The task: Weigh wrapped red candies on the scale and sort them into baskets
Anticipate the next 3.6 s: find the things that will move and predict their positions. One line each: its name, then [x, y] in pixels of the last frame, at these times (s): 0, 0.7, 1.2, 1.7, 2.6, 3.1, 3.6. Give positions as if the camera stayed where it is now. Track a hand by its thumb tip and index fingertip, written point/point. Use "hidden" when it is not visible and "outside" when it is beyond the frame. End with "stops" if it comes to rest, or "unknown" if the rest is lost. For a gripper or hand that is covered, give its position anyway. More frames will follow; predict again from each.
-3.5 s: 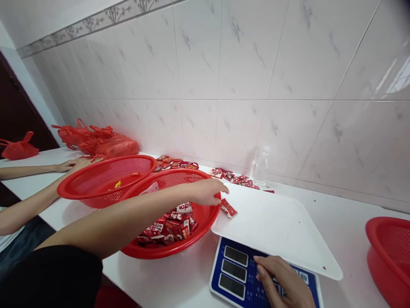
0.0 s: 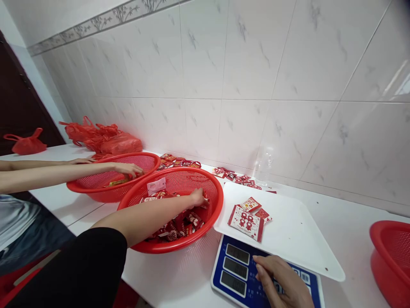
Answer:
handful of red wrapped candies: hidden [204, 201] [230, 186] [265, 208] [260, 214] stops
small red wrapped candy: hidden hidden hidden hidden hidden [193, 201] [225, 173]
left hand: [210, 206]/[206, 197] [211, 204]/[207, 196] [237, 189]/[230, 184] [270, 234]/[266, 203] [232, 176]/[232, 178] [201, 204]/[199, 203] [227, 178]/[226, 176]
right hand: [259, 272]/[253, 263] [261, 269]/[254, 261] [259, 266]/[253, 258] [260, 264]/[252, 256] [260, 269]/[253, 259] [259, 270]/[254, 262] [262, 263]/[255, 255]

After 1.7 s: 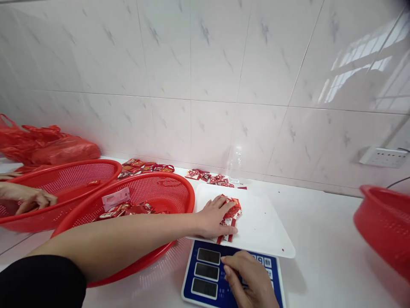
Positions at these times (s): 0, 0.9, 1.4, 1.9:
small red wrapped candy: hidden hidden [162, 213] [195, 179]
left hand: [239, 234]/[236, 204] [203, 181]/[203, 183] [172, 215]/[169, 214] [198, 184]/[197, 181]

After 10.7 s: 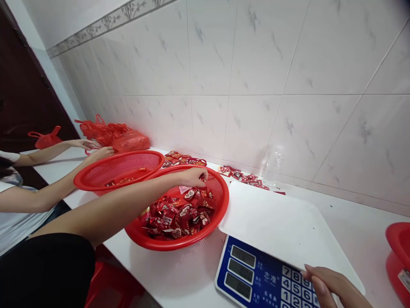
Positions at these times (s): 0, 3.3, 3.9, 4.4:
left hand: [202, 186]/[205, 183] [252, 201]/[257, 187] [208, 200]/[207, 196] [214, 192]/[212, 190]

